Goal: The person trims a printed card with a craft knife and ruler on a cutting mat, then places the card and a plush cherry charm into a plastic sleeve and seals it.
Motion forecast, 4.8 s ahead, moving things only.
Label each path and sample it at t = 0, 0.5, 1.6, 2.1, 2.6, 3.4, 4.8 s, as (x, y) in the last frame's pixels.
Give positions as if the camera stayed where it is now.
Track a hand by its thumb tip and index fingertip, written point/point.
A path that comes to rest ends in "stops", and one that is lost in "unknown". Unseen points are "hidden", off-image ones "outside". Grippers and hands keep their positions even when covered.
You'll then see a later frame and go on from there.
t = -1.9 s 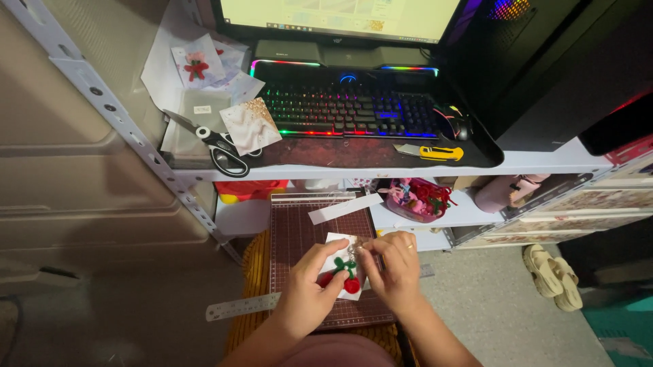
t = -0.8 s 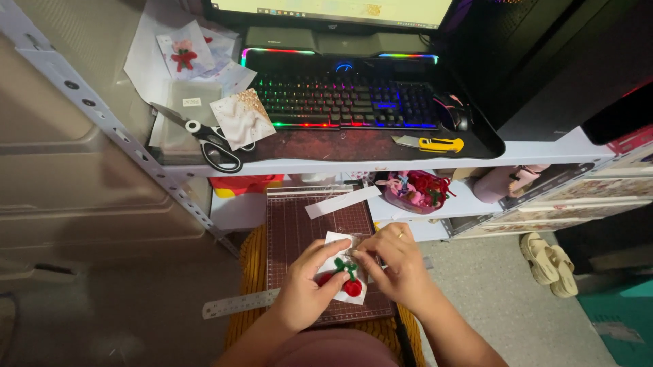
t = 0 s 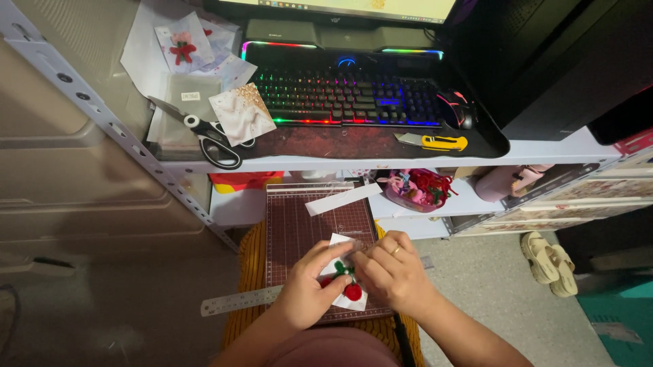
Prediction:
printed card with plush cherry charm: (346, 272) (348, 269) (358, 268) (358, 272) (357, 268) (352, 271) (348, 238)
left hand: (349, 277)/(353, 243) (347, 274)/(353, 241) (354, 275)/(355, 237) (353, 275)/(355, 242) (355, 277)/(354, 243) (342, 267)/(348, 247) (338, 253)/(330, 223)
right hand: (353, 259)/(355, 257) (371, 247)/(370, 245) (367, 270)/(361, 251) (365, 273)/(359, 258) (373, 271)/(363, 251) (373, 264)/(363, 244) (356, 234)/(356, 221)

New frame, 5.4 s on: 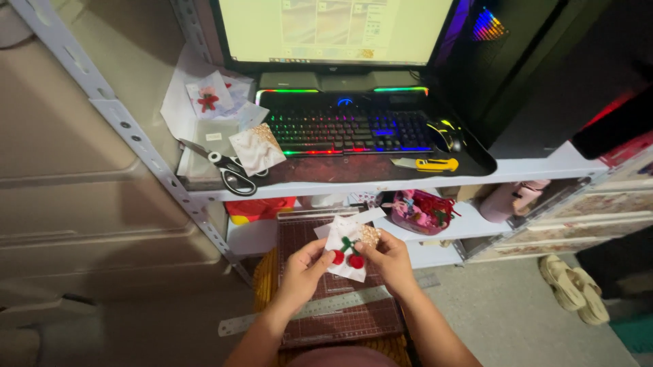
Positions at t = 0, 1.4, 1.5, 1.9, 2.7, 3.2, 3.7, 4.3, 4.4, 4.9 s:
printed card with plush cherry charm: (350, 249) (366, 276) (363, 279) (363, 281) stops
black and white scissors: (222, 164) (222, 164) (222, 164) (221, 167) (240, 145) (239, 138) stops
printed card with gold glitter corner: (257, 150) (257, 150) (257, 150) (257, 150) (266, 144) stops
left hand: (333, 254)/(334, 238) (193, 192)/(207, 196) (195, 191)/(206, 196) (251, 186)/(222, 160) (256, 166)/(239, 158) (248, 161)/(222, 142) (211, 204)/(202, 181) (221, 195)/(213, 189) (216, 192)/(216, 189) (209, 185)/(213, 188)
right hand: (358, 245)/(363, 245) (374, 271)/(373, 265) (371, 273)/(372, 267) (370, 274)/(371, 269) (369, 276)/(376, 276) (369, 277)/(370, 269) (366, 277)/(373, 278) stops

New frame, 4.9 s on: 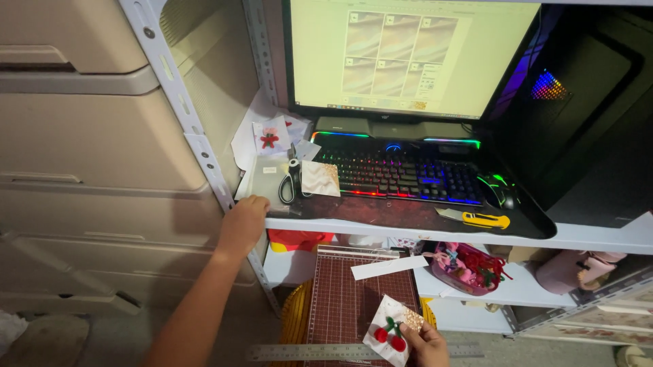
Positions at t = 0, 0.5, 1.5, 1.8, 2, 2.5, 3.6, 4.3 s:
clear plastic sleeve: hidden hidden hidden hidden hidden hidden (270, 195) (293, 226)
left hand: (262, 209)/(266, 211) (262, 212)/(268, 214) (252, 216)/(263, 218) (270, 208)/(265, 217) (265, 208)/(265, 209) (268, 211)/(272, 204) (273, 215)/(268, 215) (293, 219)/(295, 209)

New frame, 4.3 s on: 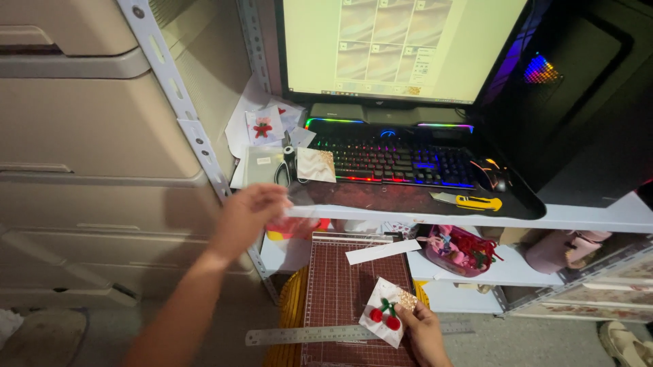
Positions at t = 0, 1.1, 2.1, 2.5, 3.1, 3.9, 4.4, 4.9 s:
printed card with plush cherry charm: (388, 312) (415, 294) (437, 288) (417, 274) (399, 277) (395, 285) (391, 291) (389, 296)
clear plastic sleeve: (288, 212) (355, 325) (373, 298) (370, 323) (368, 324) (365, 321) (367, 321) (370, 319)
left hand: (287, 205)/(289, 195) (348, 295)/(349, 297) (370, 276)/(375, 279) (379, 296)/(375, 295) (383, 300)/(377, 296) (381, 288)/(372, 285) (373, 290)/(366, 287) (372, 289)/(370, 291)
right hand: (397, 306)/(397, 299) (429, 293)/(430, 279) (453, 291)/(454, 280) (428, 276)/(431, 270) (406, 273)/(410, 276) (402, 282)/(405, 283) (399, 295)/(402, 289) (399, 296)/(403, 290)

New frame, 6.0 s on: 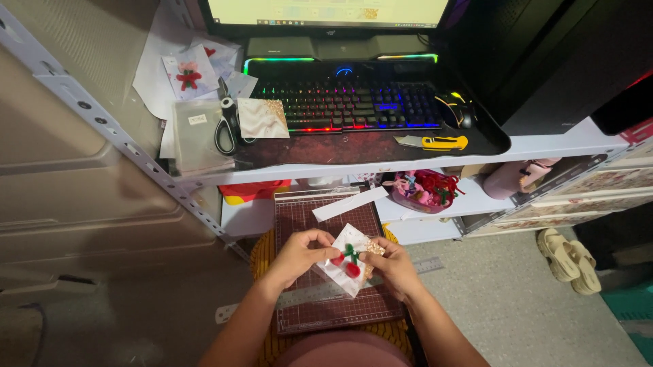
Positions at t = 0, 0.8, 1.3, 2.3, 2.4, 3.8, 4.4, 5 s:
printed card with plush cherry charm: (350, 259) (351, 255) (353, 251) (350, 237) (349, 235) (345, 240) (345, 253) (353, 239)
clear plastic sleeve: (340, 279) (341, 278) (341, 281) (344, 270) (344, 270) (354, 280) (355, 291) (360, 281)
left hand: (340, 254)/(333, 251) (343, 254)/(334, 253) (342, 247)/(333, 248) (334, 234)/(327, 240) (333, 232)/(326, 238) (339, 240)/(329, 226) (349, 246)/(342, 215) (341, 280)/(333, 253)
right hand: (360, 257)/(364, 251) (357, 250)/(360, 245) (353, 267)/(357, 244) (376, 253)/(381, 240) (373, 263)/(379, 242) (378, 255)/(378, 254) (377, 260)/(377, 261) (383, 250)/(385, 252)

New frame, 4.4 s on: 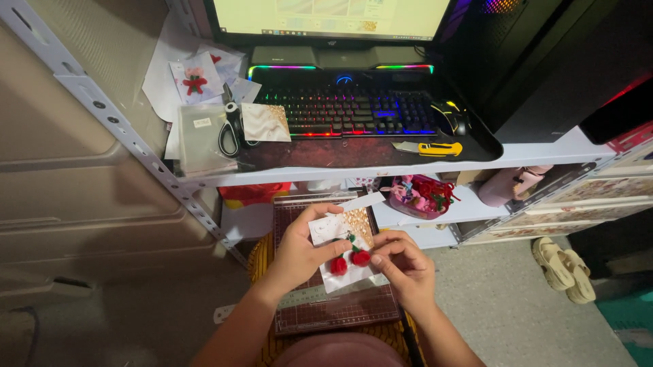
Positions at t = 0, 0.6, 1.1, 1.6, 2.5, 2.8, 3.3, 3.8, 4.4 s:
printed card with plush cherry charm: (344, 251) (352, 238) (353, 241) (352, 246) (352, 243) (356, 262) (367, 269) stops
clear plastic sleeve: (353, 287) (359, 279) (359, 280) (357, 279) (354, 270) (355, 255) (336, 242) (334, 242) (330, 247)
left hand: (348, 244)/(341, 214) (340, 277)/(333, 251) (338, 261)/(332, 261) (336, 262)/(332, 261) (345, 267)/(342, 246) (332, 266)/(342, 256) (353, 272)/(350, 266) (319, 272)/(320, 264) (328, 266)/(287, 229)
right hand: (374, 258)/(375, 259) (380, 249)/(383, 251) (379, 251)/(383, 253) (379, 255)/(383, 257) (374, 257)/(381, 251) (385, 264)/(390, 245) (368, 270)/(363, 258) (373, 266)/(371, 250) (375, 272)/(373, 252)

